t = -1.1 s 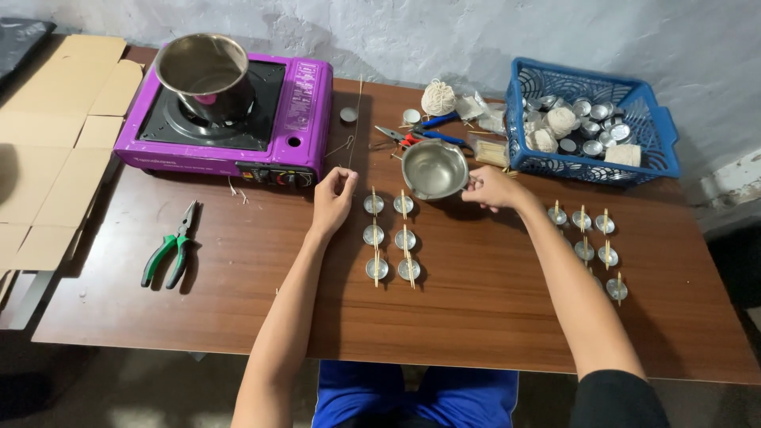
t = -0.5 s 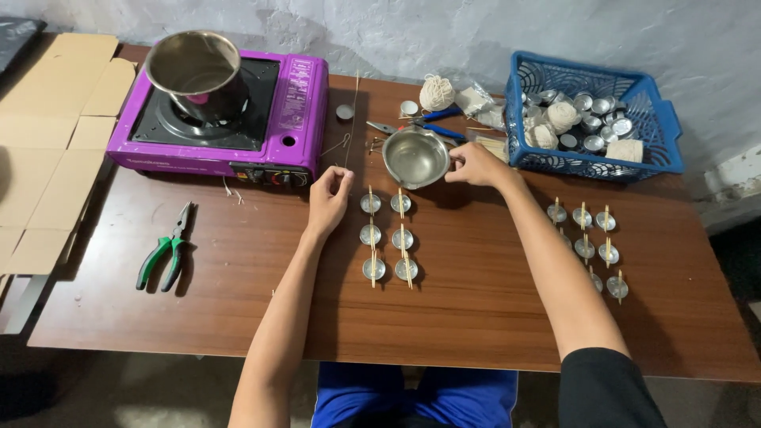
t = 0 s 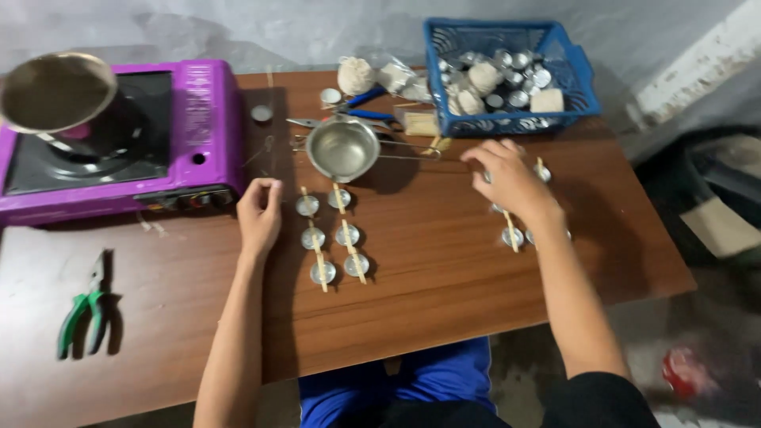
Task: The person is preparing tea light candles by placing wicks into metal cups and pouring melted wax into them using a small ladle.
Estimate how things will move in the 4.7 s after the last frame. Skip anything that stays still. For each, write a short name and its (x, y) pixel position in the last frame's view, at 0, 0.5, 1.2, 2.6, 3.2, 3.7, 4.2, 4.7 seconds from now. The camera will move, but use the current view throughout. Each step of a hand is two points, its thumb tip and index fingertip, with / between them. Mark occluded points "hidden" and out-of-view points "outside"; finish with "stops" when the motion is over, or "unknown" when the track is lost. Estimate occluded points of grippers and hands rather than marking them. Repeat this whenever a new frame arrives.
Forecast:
small steel ladle with wire handle: (342, 149) (342, 149) (342, 149) (342, 149) (342, 149) (343, 151) (360, 151) (406, 184)
metal tea light cup with wooden wick holder: (512, 237) (514, 237) (488, 237) (385, 260) stops
right hand: (476, 177)/(465, 159) (532, 256)/(515, 235) (494, 249)/(482, 232) (398, 274)/(378, 255) (405, 261)/(384, 217) (381, 176)/(394, 169) (389, 177)/(405, 179) (437, 213)/(454, 215)

